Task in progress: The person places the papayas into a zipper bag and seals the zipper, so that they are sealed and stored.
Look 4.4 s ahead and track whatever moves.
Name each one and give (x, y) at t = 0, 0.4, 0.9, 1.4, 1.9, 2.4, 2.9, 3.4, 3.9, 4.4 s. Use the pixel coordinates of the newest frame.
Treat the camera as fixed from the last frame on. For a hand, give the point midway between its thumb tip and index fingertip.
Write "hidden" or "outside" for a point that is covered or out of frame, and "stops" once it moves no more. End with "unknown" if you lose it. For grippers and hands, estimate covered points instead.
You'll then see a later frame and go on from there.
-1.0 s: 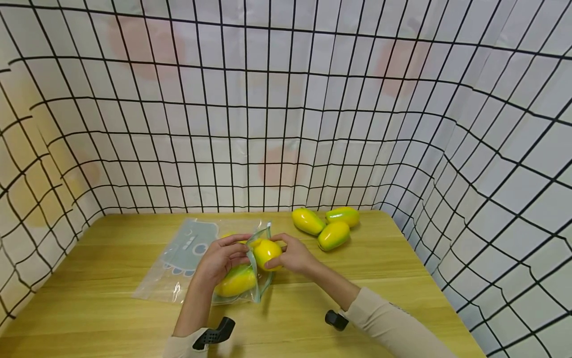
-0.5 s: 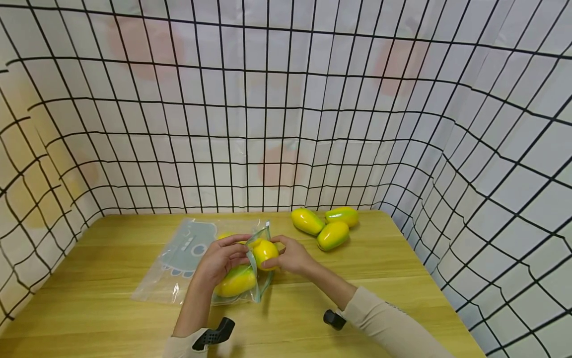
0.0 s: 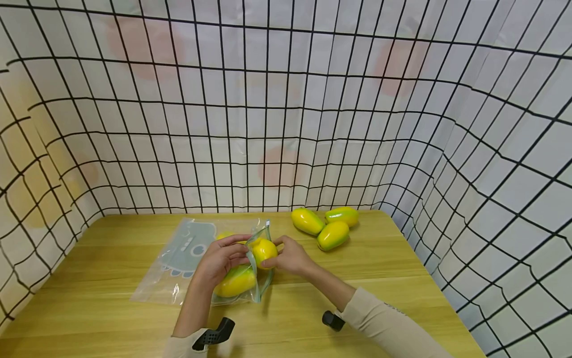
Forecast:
yellow-green papaya: (263, 253) (261, 252) (259, 250) (257, 250) (255, 249) (253, 249) stops
right hand: (271, 253) (271, 252) (267, 252) (267, 253) (267, 252) (266, 251) (267, 252) (275, 249) (306, 238) (335, 225)

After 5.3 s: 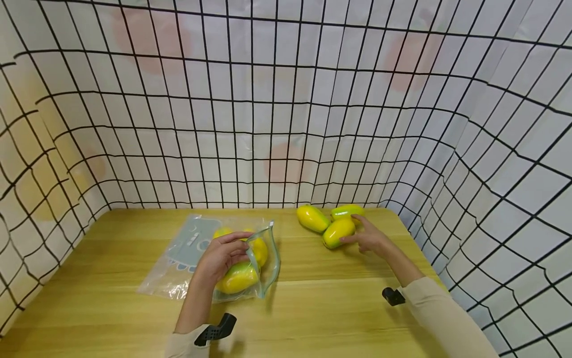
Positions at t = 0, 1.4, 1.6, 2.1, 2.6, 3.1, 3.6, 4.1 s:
yellow-green papaya: (339, 233) (340, 235) (339, 235) (338, 236) (340, 236) (336, 232) (324, 236) (303, 244)
right hand: (350, 225) (349, 231) (349, 232) (350, 233) (351, 233) (349, 229) (335, 232) (317, 241)

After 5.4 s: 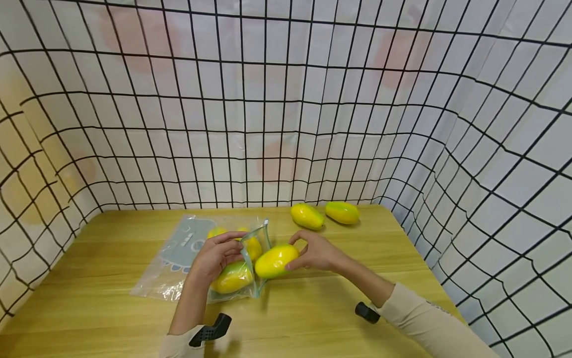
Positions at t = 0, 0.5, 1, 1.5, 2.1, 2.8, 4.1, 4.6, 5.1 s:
yellow-green papaya: (277, 262) (276, 263) (275, 263) (269, 267) (257, 271) (250, 278) (234, 282) stops
yellow-green papaya: (232, 278) (232, 278) (232, 278) (227, 280) (211, 276) (203, 275) (188, 271) stops
right hand: (292, 255) (291, 256) (289, 259) (282, 262) (273, 267) (269, 271) (260, 278) (271, 263) (297, 234)

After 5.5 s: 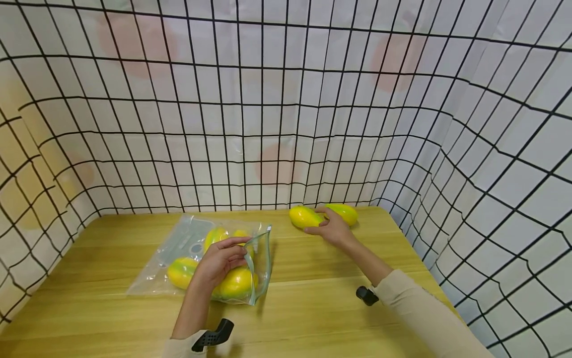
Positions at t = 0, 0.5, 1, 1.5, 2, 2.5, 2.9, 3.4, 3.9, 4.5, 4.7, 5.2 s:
yellow-green papaya: (306, 219) (306, 219) (306, 219) (306, 219) (306, 218) (306, 218) (306, 218) (310, 218) (308, 219) (295, 233) (290, 240) (281, 256)
right hand: (314, 219) (321, 211) (321, 218) (319, 219) (317, 222) (316, 222) (316, 222) (319, 221) (319, 221) (306, 236) (303, 243) (293, 257)

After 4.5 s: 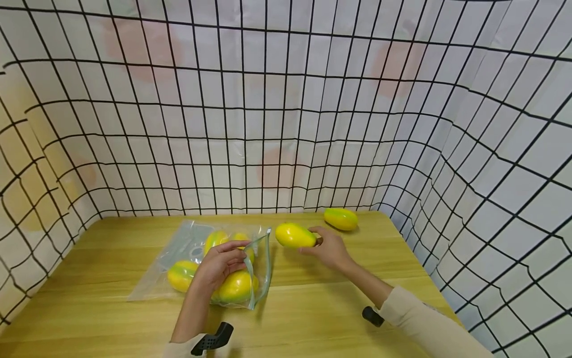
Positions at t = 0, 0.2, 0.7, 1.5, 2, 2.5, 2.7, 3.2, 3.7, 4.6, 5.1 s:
yellow-green papaya: (242, 249) (242, 249) (242, 249) (242, 249) (239, 244) (236, 242) (235, 242) (233, 241) (224, 240) (219, 240) (213, 239)
yellow-green papaya: (296, 237) (291, 244) (282, 259) (271, 264) (266, 263) (264, 264) (263, 263) (261, 264) (253, 263) (249, 262) (245, 260)
yellow-green papaya: (215, 245) (215, 245) (215, 245) (215, 245) (213, 244) (211, 244) (210, 245) (209, 245) (201, 243) (195, 243) (188, 242)
right hand: (307, 240) (303, 247) (294, 260) (282, 266) (277, 265) (274, 263) (278, 266) (278, 267) (270, 264) (264, 261) (259, 262)

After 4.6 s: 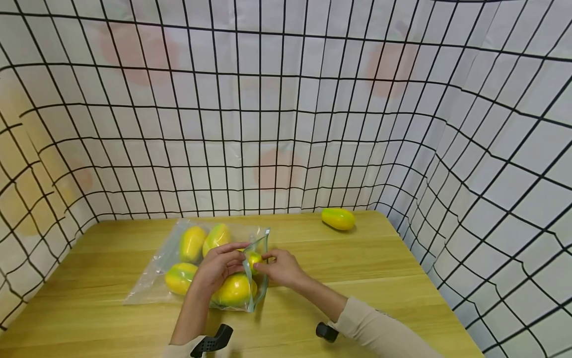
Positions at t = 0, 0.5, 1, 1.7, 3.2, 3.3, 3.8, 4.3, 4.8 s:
right hand: (262, 261) (257, 262) (256, 261) (279, 253) (348, 209) (349, 209) (349, 213) (347, 217) (347, 218)

